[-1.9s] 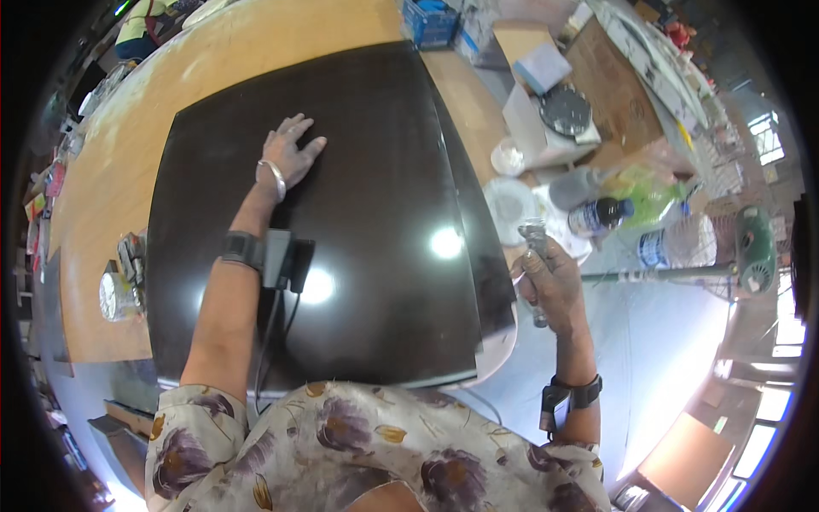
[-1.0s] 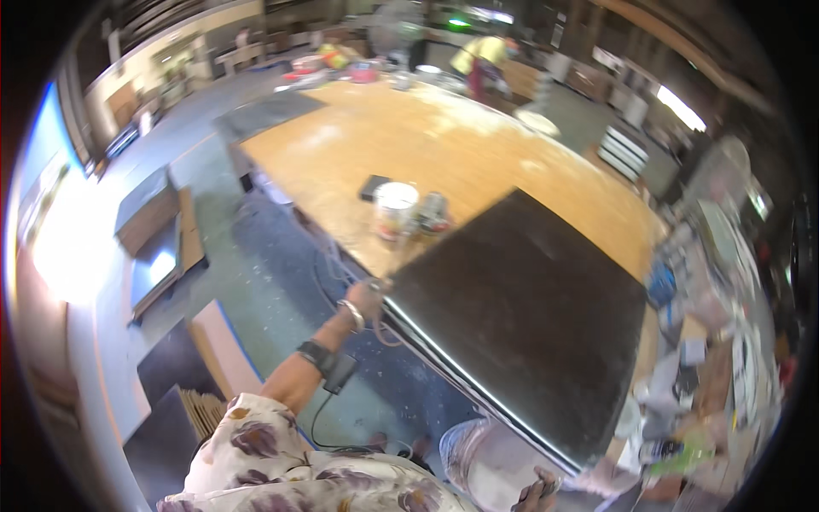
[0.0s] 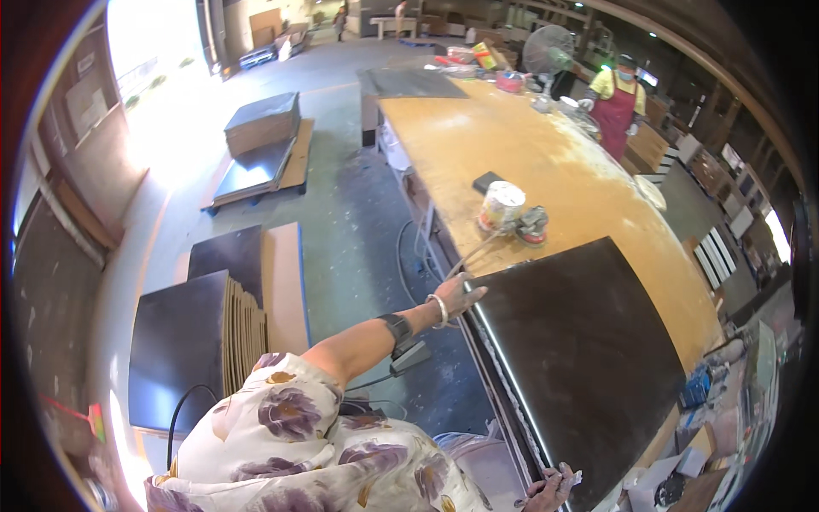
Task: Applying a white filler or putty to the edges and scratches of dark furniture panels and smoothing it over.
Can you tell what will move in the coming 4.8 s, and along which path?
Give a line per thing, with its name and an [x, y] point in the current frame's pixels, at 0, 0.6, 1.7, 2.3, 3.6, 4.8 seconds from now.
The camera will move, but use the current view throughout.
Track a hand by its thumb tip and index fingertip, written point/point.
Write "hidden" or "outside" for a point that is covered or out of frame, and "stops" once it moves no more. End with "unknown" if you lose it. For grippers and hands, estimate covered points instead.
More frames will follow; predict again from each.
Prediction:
metal putty knife: [558, 486] [477, 378] [376, 196] [435, 190] hidden hidden
dark glossy panel: [578, 358] [578, 326] [578, 326] [578, 326] [578, 326] hidden
left hand: [483, 290]/[469, 279] [426, 312]/[431, 302] [286, 269]/[284, 274] [347, 200]/[348, 203] [378, 216]/[375, 217] [314, 168]/[311, 184]
right hand: [557, 474]/[561, 463] [463, 373]/[462, 367] [367, 200]/[370, 201] [423, 190]/[431, 193] [476, 252]/[497, 254] [353, 169]/[356, 183]

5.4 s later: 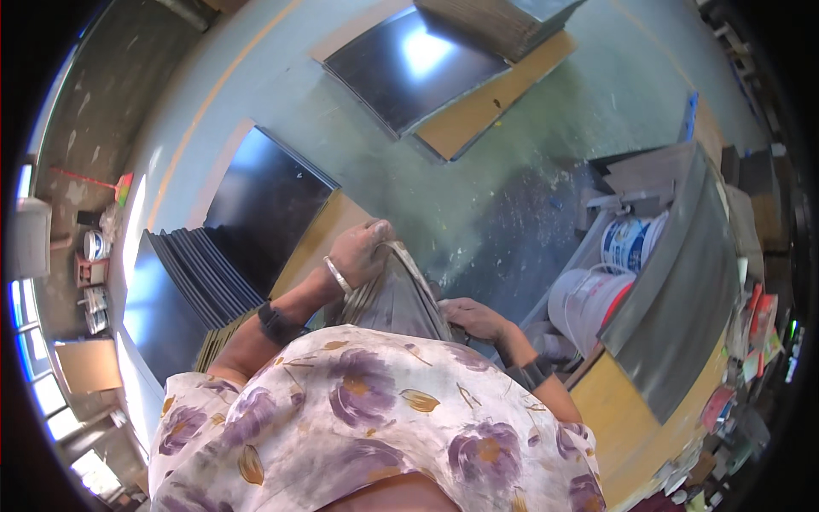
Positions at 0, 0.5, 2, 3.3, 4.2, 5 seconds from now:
left hand: [384, 248]/[390, 239] [395, 189]/[390, 184] [240, 67]/[248, 73] [271, 209]/[277, 208] [335, 242]/[344, 266] [324, 270]/[347, 273]
right hand: [438, 312]/[428, 314] [463, 192]/[467, 199] [397, 132]/[391, 134] [317, 133]/[317, 136] [292, 132]/[279, 123] [263, 109]/[278, 96]

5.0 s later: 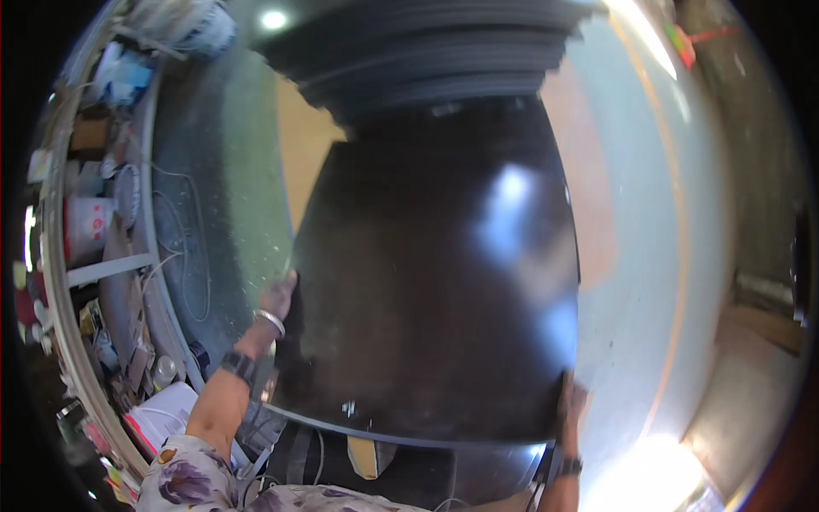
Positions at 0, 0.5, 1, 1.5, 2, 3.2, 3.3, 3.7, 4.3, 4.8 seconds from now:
dark glossy panel with white scuff: [429, 282] [203, 311] [69, 318] [82, 344] [72, 335] hidden hidden hidden hidden hidden
left hand: [281, 274]/[272, 286] [125, 355]/[156, 364] [104, 405]/[114, 399] [139, 442]/[147, 435] [162, 455]/[174, 448] [85, 418]/[84, 410] unknown
right hand: [564, 364]/[557, 384] [631, 447]/[613, 442] [136, 331]/[182, 314] [80, 200]/[101, 198] [70, 207]/[84, 194] unknown

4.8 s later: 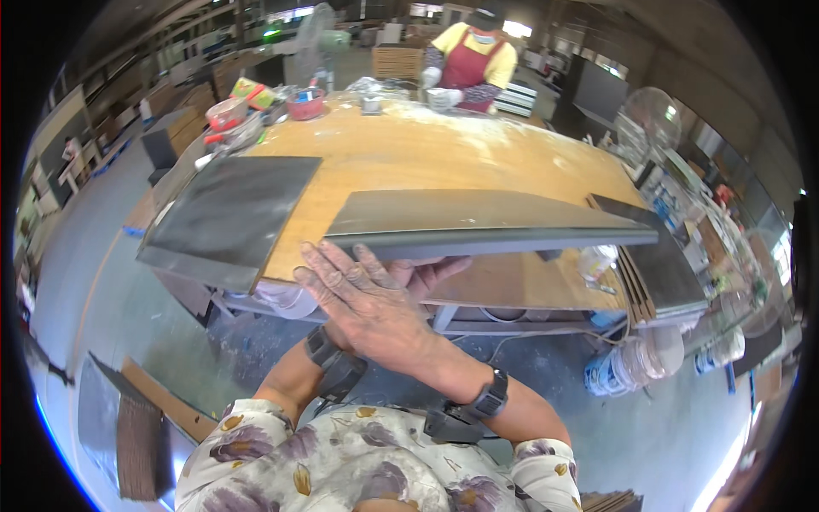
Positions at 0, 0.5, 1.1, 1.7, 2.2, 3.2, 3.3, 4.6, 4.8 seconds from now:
metal putty knife: [601, 286] [601, 286] [601, 286] [601, 286] [601, 286] [601, 286] [601, 286] [588, 318] [568, 329]
dark glossy panel with white scuff: [480, 215] [477, 223] [449, 237] [425, 273] [422, 275] [421, 264] [420, 265] [441, 243] [441, 243]
left hand: [422, 244]/[443, 227] [385, 247]/[398, 230] [336, 276]/[358, 272] [322, 315]/[335, 314] [312, 308]/[325, 307] [328, 321]/[336, 318] [327, 321]/[335, 318] [524, 333]/[533, 318] [522, 328]/[536, 307]
right hand: [345, 309]/[312, 267] [504, 292]/[501, 250] [586, 314]/[599, 285] [480, 360]/[481, 325] [546, 348]/[558, 338] [559, 320]/[564, 313] [565, 315]/[569, 308] [580, 317]/[576, 320] [562, 327]/[557, 333]

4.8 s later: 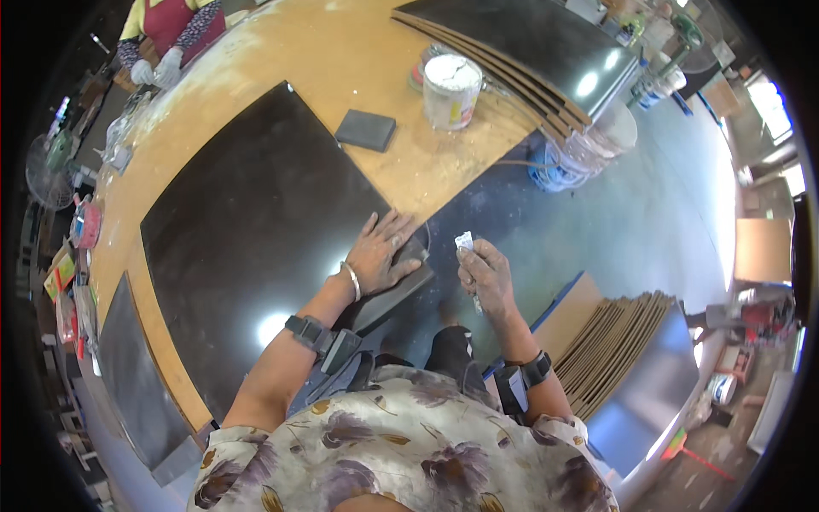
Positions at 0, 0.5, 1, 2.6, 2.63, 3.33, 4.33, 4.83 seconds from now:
metal putty knife: [470, 266] [462, 344] [428, 345] [441, 254] [442, 253] [517, 206] [513, 227] [519, 229]
slim dark scraper blade: hidden hidden hidden [469, 88] [472, 84] [525, 216] [525, 223] [526, 225]
left hand: [415, 264]/[413, 222] [405, 256]/[408, 221] [423, 341]/[432, 322] [435, 261]/[441, 282] [435, 260]/[441, 280] [511, 214]/[514, 224] [524, 232]/[509, 234] [529, 234]/[505, 241]
right hand: [462, 247]/[461, 258] [460, 319]/[453, 329] [421, 336]/[422, 335] [478, 100]/[476, 93] [481, 96]/[480, 89] [526, 219]/[528, 191] [529, 230]/[516, 215] [528, 235]/[519, 211]

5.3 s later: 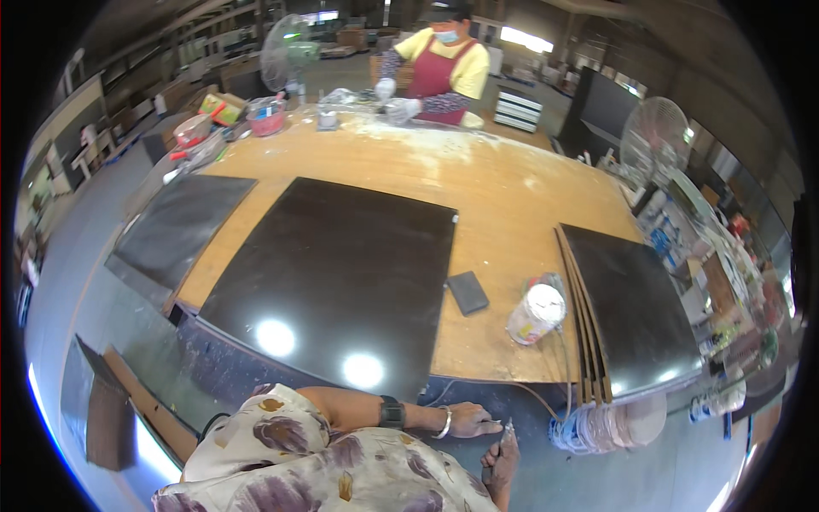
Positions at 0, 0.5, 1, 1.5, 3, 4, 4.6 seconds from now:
metal putty knife: [489, 424] [484, 412] [484, 413] [475, 383] [430, 428] [438, 428] [405, 429]
slim dark scraper blade: [508, 433] [495, 426] [487, 431] hidden [438, 441] [448, 436] [526, 361]
left hand: [498, 432]/[480, 428] [487, 427]/[476, 423] [489, 427]/[479, 421] [476, 402]/[477, 406] [426, 444]/[418, 432] [440, 431]/[432, 428] [418, 438]/[393, 441]
right hand: [503, 436]/[506, 424] [491, 428]/[499, 417] [482, 435]/[489, 417] [477, 436]/[484, 414] [436, 445]/[443, 421] [448, 451]/[449, 428] [532, 371]/[532, 357]

